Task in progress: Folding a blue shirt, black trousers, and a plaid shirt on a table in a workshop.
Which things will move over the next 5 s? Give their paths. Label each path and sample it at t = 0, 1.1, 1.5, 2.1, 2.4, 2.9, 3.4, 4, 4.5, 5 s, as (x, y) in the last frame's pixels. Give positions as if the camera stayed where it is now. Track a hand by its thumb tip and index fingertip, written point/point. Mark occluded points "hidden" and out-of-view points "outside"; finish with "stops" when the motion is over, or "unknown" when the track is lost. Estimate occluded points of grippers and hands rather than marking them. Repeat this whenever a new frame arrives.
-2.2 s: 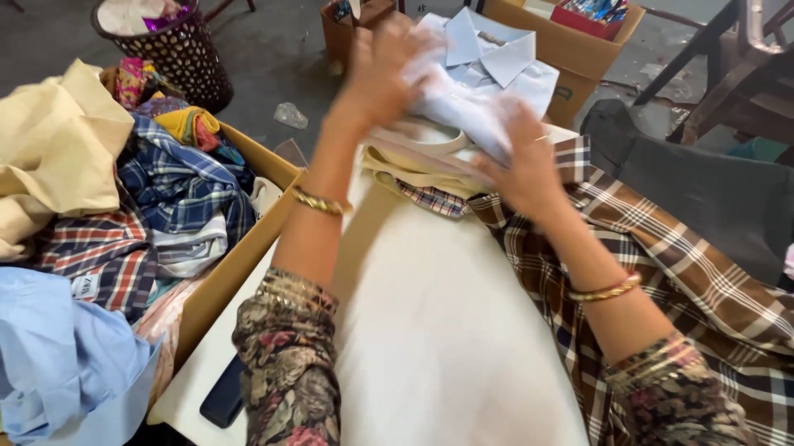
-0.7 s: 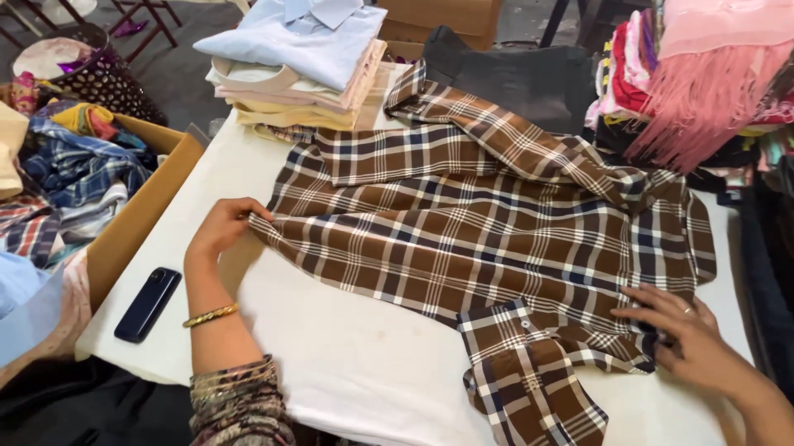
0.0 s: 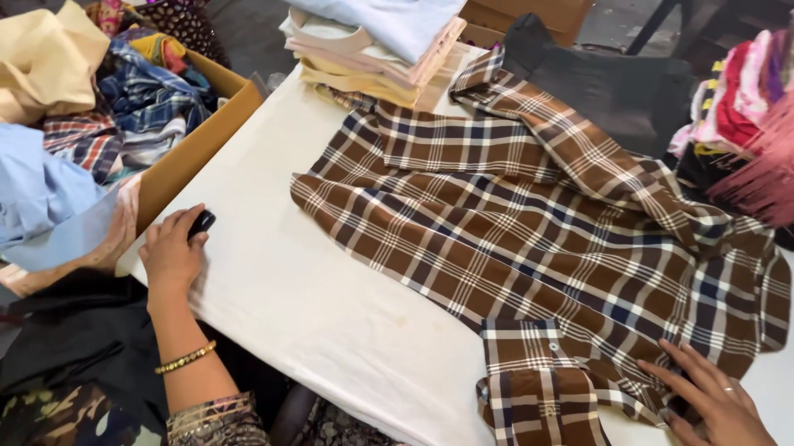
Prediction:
dark blue smartphone: (196, 227) (142, 250) (152, 268) (221, 229) (243, 233) (243, 233) (243, 233) (243, 233) (216, 244) (586, 438)
left hand: (205, 237)/(200, 209) (141, 262)/(121, 251) (130, 276)/(117, 263) (195, 237)/(182, 224) (238, 237)/(231, 203) (363, 216)/(404, 197) (306, 216)/(320, 208) (285, 206)/(283, 180) (203, 271)/(184, 250) outside/(634, 411)
right hand: (666, 412)/(643, 361) (664, 408)/(643, 356) (663, 406)/(646, 357) (672, 401)/(654, 348) (667, 404)/(649, 352) (682, 445)/(664, 390) (763, 443)/(760, 439) (742, 368)/(766, 351) (726, 387)/(754, 360) outside/(587, 423)

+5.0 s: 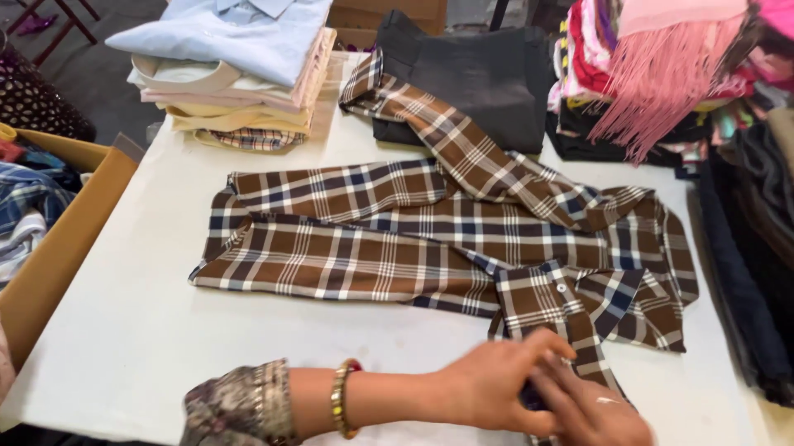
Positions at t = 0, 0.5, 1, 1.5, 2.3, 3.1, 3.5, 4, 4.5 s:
brown plaid long-sleeved shirt: (457, 242) (457, 242) (458, 239) (461, 238) (447, 245) (442, 257) (439, 274) (436, 273) (448, 271)
left hand: (545, 433)/(565, 355) (421, 302)/(429, 260) (264, 231)/(259, 213) (253, 220)/(249, 220) (244, 234)/(247, 235) (213, 276)/(216, 261) (230, 280)/(219, 256) (340, 296)/(340, 246) (426, 253)/(427, 252)
right hand: (546, 419)/(538, 379) (733, 420)/(719, 390) unknown

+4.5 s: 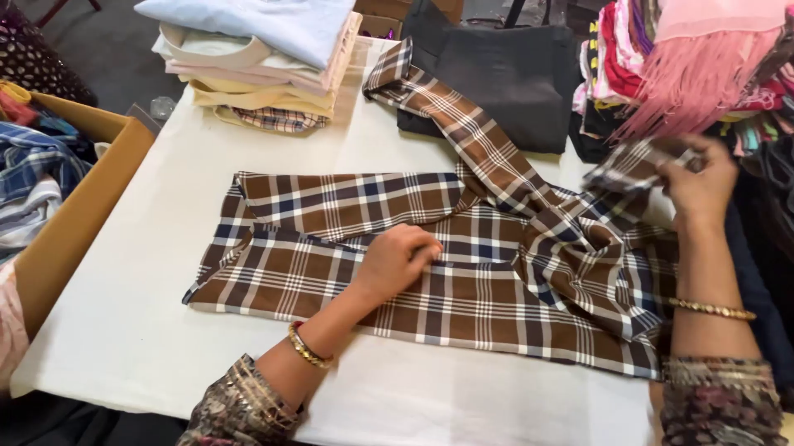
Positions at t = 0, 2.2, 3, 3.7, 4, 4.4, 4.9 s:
left hand: (437, 246)/(438, 245) (241, 216)/(228, 218) (269, 182)/(246, 147) (247, 175)/(243, 154) (247, 194)/(246, 171) (251, 194)/(245, 167) (249, 195)/(222, 173)
right hand: (656, 166)/(676, 143) (618, 312)/(620, 286) (609, 235)/(610, 231) (670, 227)/(672, 230) (661, 229)/(667, 229) (632, 275)/(633, 237) (652, 243)/(665, 235)

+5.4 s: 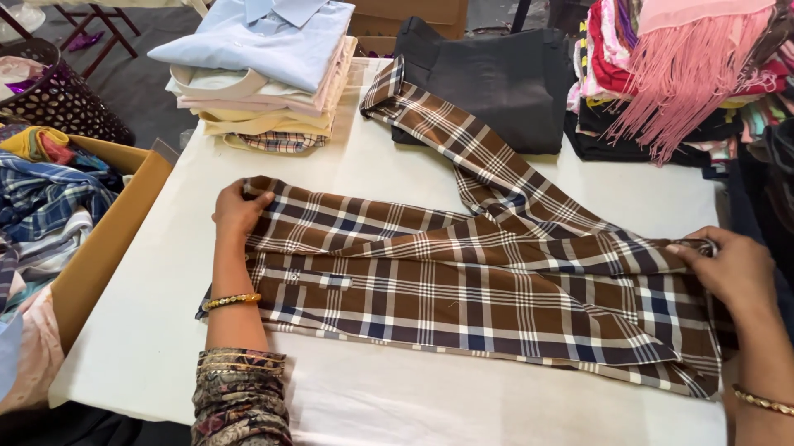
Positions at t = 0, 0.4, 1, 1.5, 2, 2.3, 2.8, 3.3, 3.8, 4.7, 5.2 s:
left hand: (275, 196)/(254, 188) (287, 184)/(264, 157) (412, 104)/(392, 79) (399, 98)/(387, 87) (278, 9)/outside (136, 83)/(129, 73) (151, 183)/(163, 175) (224, 223)/(218, 192) (196, 204)/(186, 176) (163, 232)/(196, 221) (289, 195)/(280, 167)
right hand: (671, 250)/(696, 246) (643, 222)/(658, 207) (581, 226)/(595, 217) (583, 227)/(594, 218) (583, 224)/(596, 216) (579, 231)/(594, 206) (640, 267)/(634, 256) (636, 274)/(636, 266) (663, 224)/(666, 223) (686, 269)/(691, 271) (665, 245)/(682, 223)

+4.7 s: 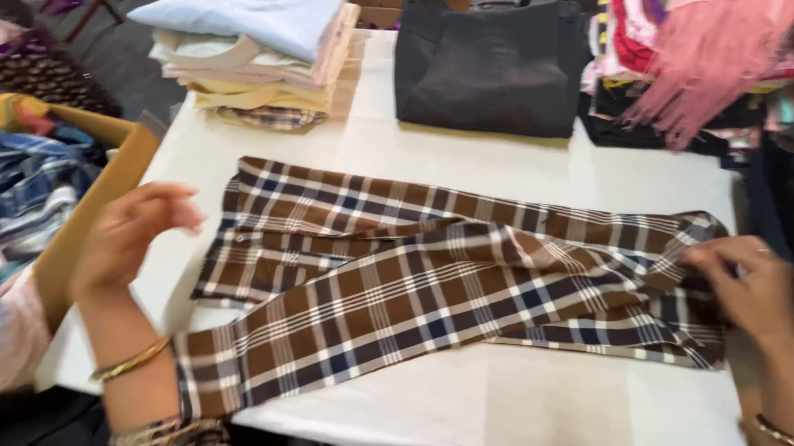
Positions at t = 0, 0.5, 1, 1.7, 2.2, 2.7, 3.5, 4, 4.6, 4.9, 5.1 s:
brown plaid long-sleeved shirt: (459, 266) (478, 262) (484, 227) (471, 242) (469, 238) (471, 242) (471, 227) (473, 228) (472, 228) (457, 219) (450, 215)
left hand: (157, 210)/(192, 199) (288, 174)/(279, 145) (269, 120)/(255, 118) (278, 337)/(281, 293) (186, 377)/(216, 331) (108, 314)/(138, 298) (242, 169)/(221, 138) (241, 169)/(236, 148) (246, 165)/(250, 143) (463, 266)/(494, 256) (488, 258)/(524, 233)
right hand: (693, 254)/(698, 255) (669, 230)/(687, 207) (689, 185)/(692, 185) (637, 272)/(621, 238) (594, 265)/(585, 247) (609, 245)/(605, 238) (601, 174)/(614, 173) (613, 176)/(628, 182) (621, 173)/(636, 177) (620, 187)/(625, 182) (608, 197)/(615, 179)

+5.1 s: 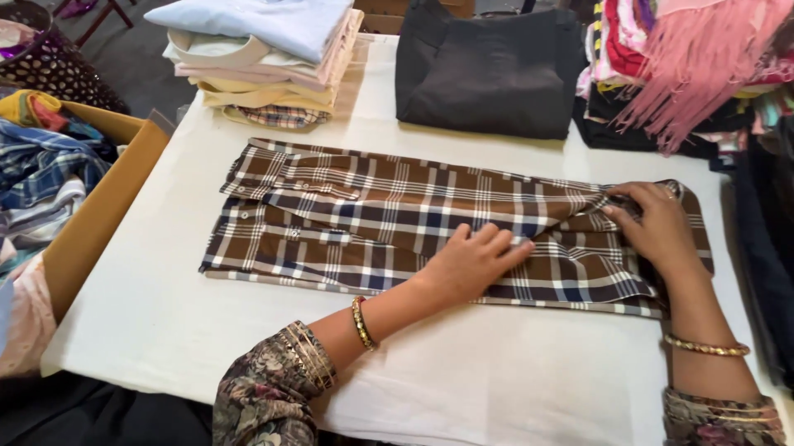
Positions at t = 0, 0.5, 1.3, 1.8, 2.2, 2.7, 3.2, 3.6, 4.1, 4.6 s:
brown plaid long-sleeved shirt: (453, 225) (463, 231) (451, 240) (448, 242) (454, 236) (465, 225) (464, 228) (459, 229) stops
left hand: (490, 267)/(525, 244) (507, 260)/(509, 229) (436, 159)/(431, 163) (437, 162)/(433, 163) (456, 177)/(449, 161) (376, 210)/(362, 169) (261, 194)/(260, 167) (270, 203)/(286, 177) (392, 258)/(408, 201) (295, 171)/(310, 152)
right hand: (606, 211)/(614, 194) (678, 192)/(676, 179) (659, 181)/(665, 174) (651, 189)/(662, 174) (641, 201)/(650, 173) (556, 217)/(560, 181) (474, 272)/(465, 232) (506, 268)/(467, 238) (511, 228)/(498, 211) (521, 195)/(518, 186)

